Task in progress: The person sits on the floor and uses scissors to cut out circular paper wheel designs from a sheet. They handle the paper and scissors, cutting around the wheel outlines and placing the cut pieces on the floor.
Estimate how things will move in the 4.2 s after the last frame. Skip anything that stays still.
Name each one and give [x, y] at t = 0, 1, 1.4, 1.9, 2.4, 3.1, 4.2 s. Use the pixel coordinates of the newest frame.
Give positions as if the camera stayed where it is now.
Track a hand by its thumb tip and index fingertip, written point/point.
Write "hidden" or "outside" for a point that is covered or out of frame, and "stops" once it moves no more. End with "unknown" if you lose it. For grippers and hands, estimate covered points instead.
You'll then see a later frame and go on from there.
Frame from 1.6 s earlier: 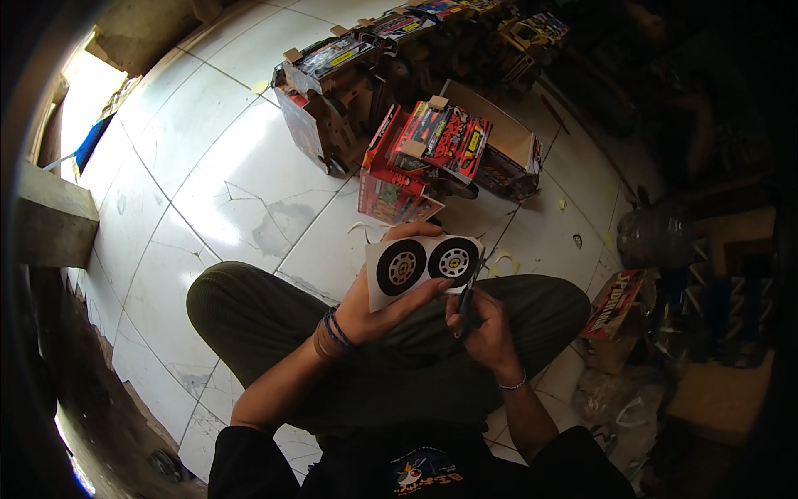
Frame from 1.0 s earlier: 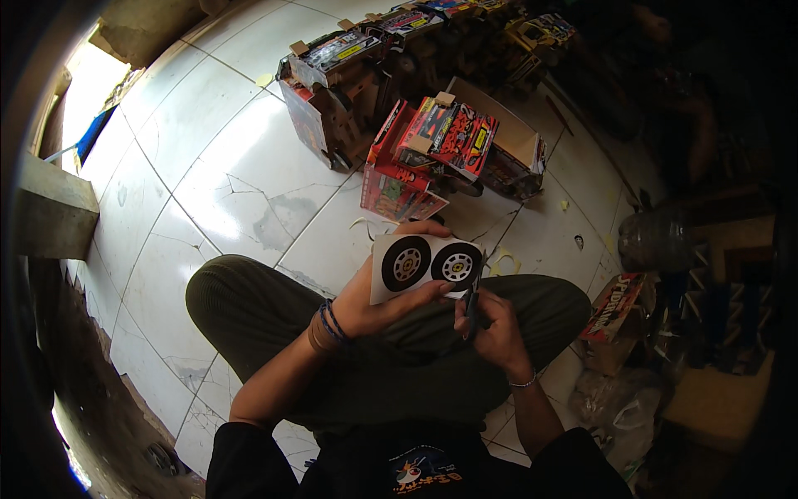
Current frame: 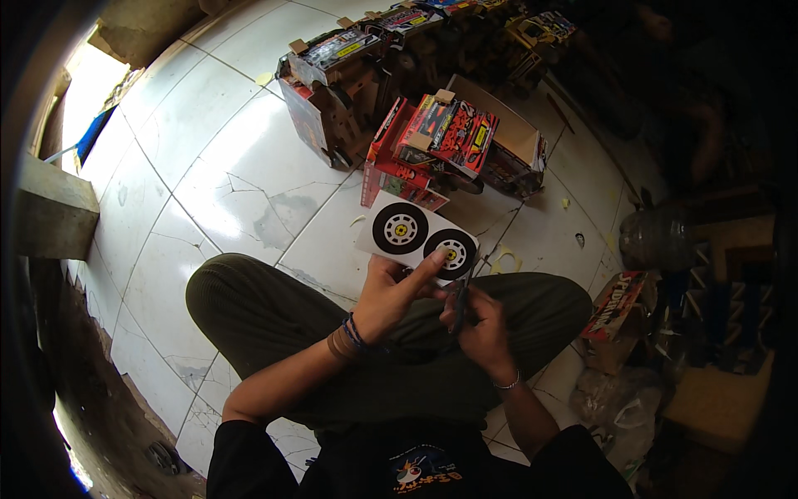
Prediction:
black-handled scissors: [461, 294] [469, 295] [473, 299] [476, 303] [481, 307] [485, 315] [489, 328]
white paper sheet with wheel print: [418, 238] [422, 241] [429, 241] [435, 244] [443, 249] [451, 257] [455, 276]
left hand: [441, 256]/[442, 253] [448, 273]/[449, 269] [449, 274]/[450, 281] [450, 280]/[452, 288] [453, 287]/[454, 289] [449, 302]/[438, 302] [454, 320]/[423, 334]
right hand: [435, 317]/[448, 306] [441, 323]/[456, 312] [447, 326]/[464, 316] [451, 329]/[470, 319] [458, 334]/[477, 326] [464, 344]/[483, 334] [473, 361]/[492, 342]

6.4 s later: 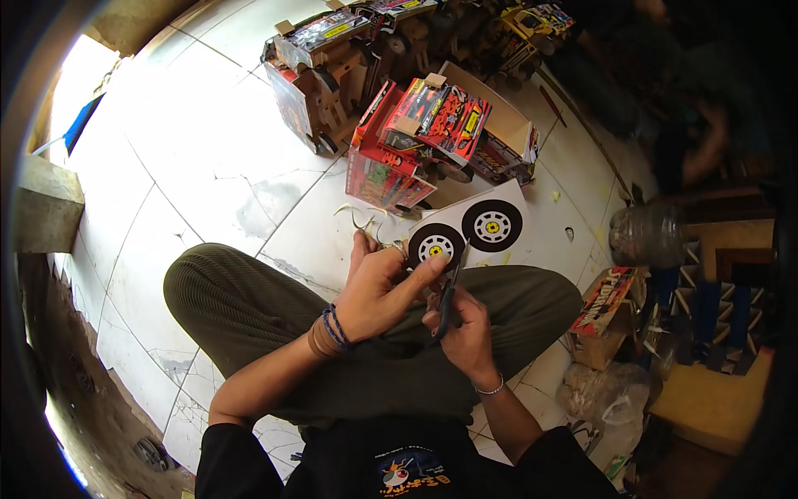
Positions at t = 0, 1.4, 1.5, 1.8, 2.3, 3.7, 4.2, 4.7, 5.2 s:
black-handled scissors: [449, 294] [457, 302] [457, 302] [460, 303] [465, 308] [446, 296] [441, 301] [445, 302] [447, 298]
white paper sheet with wheel print: [476, 232] [484, 257] [484, 257] [485, 262] [488, 275] [470, 278] [463, 273] [450, 272] [462, 277]
left hand: [439, 266]/[435, 278] [438, 277]/[415, 294] [438, 278]/[415, 294] [439, 281]/[410, 295] [439, 292]/[409, 307] [429, 261]/[426, 275] [426, 253]/[416, 273] [425, 255]/[414, 258] [426, 266]/[411, 276]
right hand: [414, 316]/[432, 311] [429, 330]/[449, 320] [430, 330]/[451, 320] [433, 333]/[455, 323] [440, 341]/[460, 321] [415, 317]/[427, 314] [414, 327]/[423, 317] [434, 325]/[438, 325] [426, 320]/[433, 313]

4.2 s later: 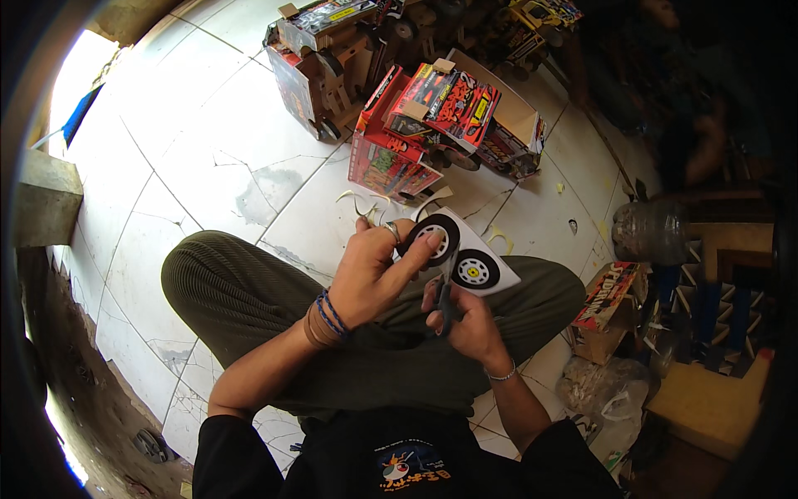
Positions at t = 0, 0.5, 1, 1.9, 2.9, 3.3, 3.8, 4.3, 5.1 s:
black-handled scissors: [445, 291] [449, 292] [451, 288] [452, 294] [452, 298] [454, 300] [455, 306] [455, 315] [477, 291]
white paper sheet with wheel print: [469, 263] [453, 261] [467, 266] [469, 271] [470, 276] [471, 278] [465, 282] hidden hidden
round paper wheel cutout: hidden [433, 241] [431, 252] [431, 261] [429, 270] [430, 275] [428, 286] [425, 299] [427, 278]
left hand: [432, 242]/[421, 262] [430, 243]/[418, 247] [431, 255]/[416, 265] [434, 263]/[407, 273] [431, 276]/[407, 278] [430, 281]/[411, 282] [434, 294]/[397, 294] [430, 306]/[388, 297] [431, 278]/[401, 291]
right hand: [418, 317]/[426, 307] [437, 316]/[441, 315] [430, 310]/[437, 303] [431, 317]/[444, 310] [429, 328]/[443, 305] [432, 332]/[443, 308] [435, 340]/[454, 319] [440, 349]/[464, 333] [449, 325]/[461, 313]

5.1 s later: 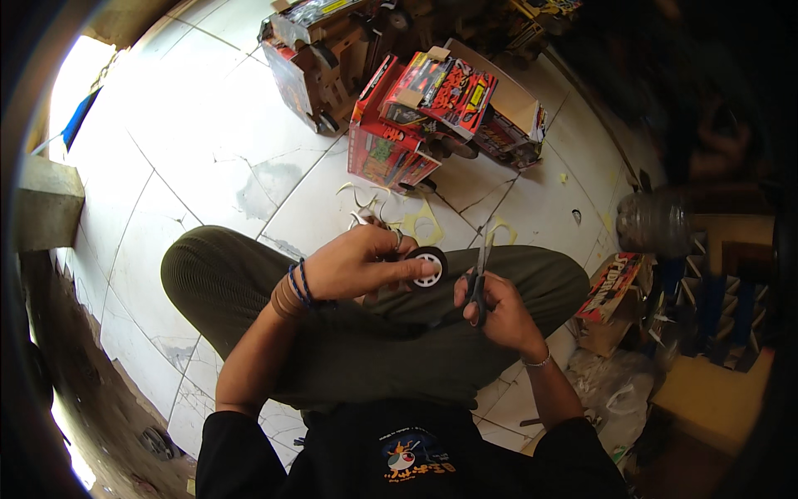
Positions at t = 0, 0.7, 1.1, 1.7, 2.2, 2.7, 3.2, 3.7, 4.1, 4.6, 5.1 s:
black-handled scissors: [479, 282] [437, 266] [440, 267] [442, 266] [453, 256] [447, 209] [475, 213] [466, 215] [460, 220] [419, 264] [429, 260]
round paper wheel cutout: [426, 268] [417, 228] [420, 229] [421, 229] [419, 227] [410, 221] [436, 206] [417, 219] [425, 225] stops
left hand: [430, 268]/[400, 282] [420, 224]/[416, 244] [422, 226]/[423, 238] [423, 222]/[423, 244] [420, 219]/[418, 240] [404, 217]/[411, 235] [424, 241]/[426, 228] [411, 219]/[408, 200] [425, 233]/[418, 219] [418, 225]/[409, 214] [422, 226]/[416, 218]
right hand: [450, 316]/[463, 304] [411, 293]/[429, 281] [414, 294]/[430, 280] [418, 293]/[432, 280] [429, 282]/[436, 272] [430, 231]/[447, 203] [459, 223]/[470, 200] [445, 226]/[459, 206] [438, 231]/[447, 219] [404, 285]/[405, 267] [406, 279]/[408, 268]

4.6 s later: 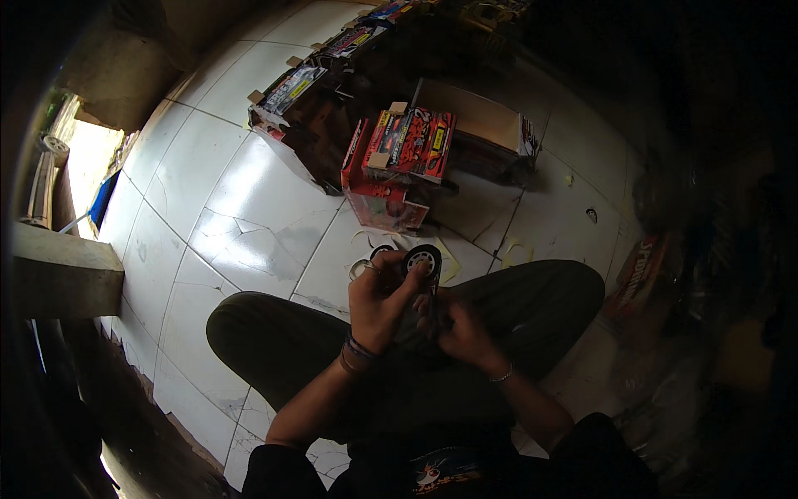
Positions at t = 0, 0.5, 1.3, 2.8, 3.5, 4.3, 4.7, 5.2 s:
black-handled scissors: [434, 299] [439, 295] [442, 298] [456, 299] [465, 303] [487, 272] [465, 271] [512, 252]
round paper wheel cutout: [421, 263] [409, 267] [408, 270] [414, 279] [418, 283] [422, 284] [437, 289] [494, 258]
left hand: [419, 267]/[410, 257] [420, 268]/[416, 261] [422, 270]/[416, 260] [429, 284]/[409, 247] [430, 291]/[414, 252] [430, 294]/[414, 251] [432, 305]/[421, 268] [439, 318]/[435, 280]
right hand: [423, 321]/[421, 304] [420, 315]/[422, 305] [422, 318]/[425, 309] [440, 323]/[450, 315] [448, 331]/[463, 321] [464, 292]/[463, 289] [450, 291]/[444, 284] [497, 264]/[494, 258]

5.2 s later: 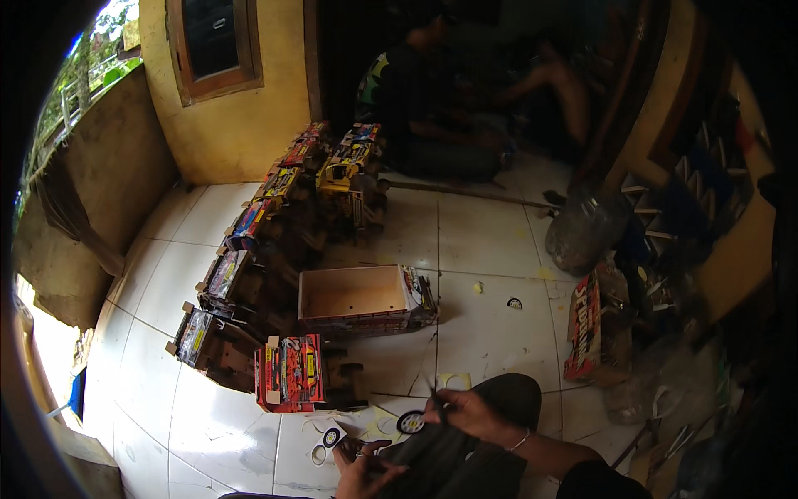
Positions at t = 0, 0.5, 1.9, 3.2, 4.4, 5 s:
black-handled scissors: [436, 399] [481, 321] [429, 393] [365, 437] stops
white paper sheet with wheel print: [327, 444] [327, 444] [334, 429] [336, 445] [349, 460] [343, 449]
round paper wheel cutout: [411, 423] [465, 336] [435, 252] stops
left hand: [400, 473]/[383, 444] [360, 447]/[360, 457] [336, 446]/[329, 432] [296, 445]/[285, 423] [340, 465]/[330, 463] [341, 467]/[340, 451]
right hand: [426, 416]/[423, 411] [472, 327]/[477, 334] [426, 411]/[429, 397] [366, 454]/[366, 444] [367, 456]/[369, 444] [371, 449]/[366, 437]

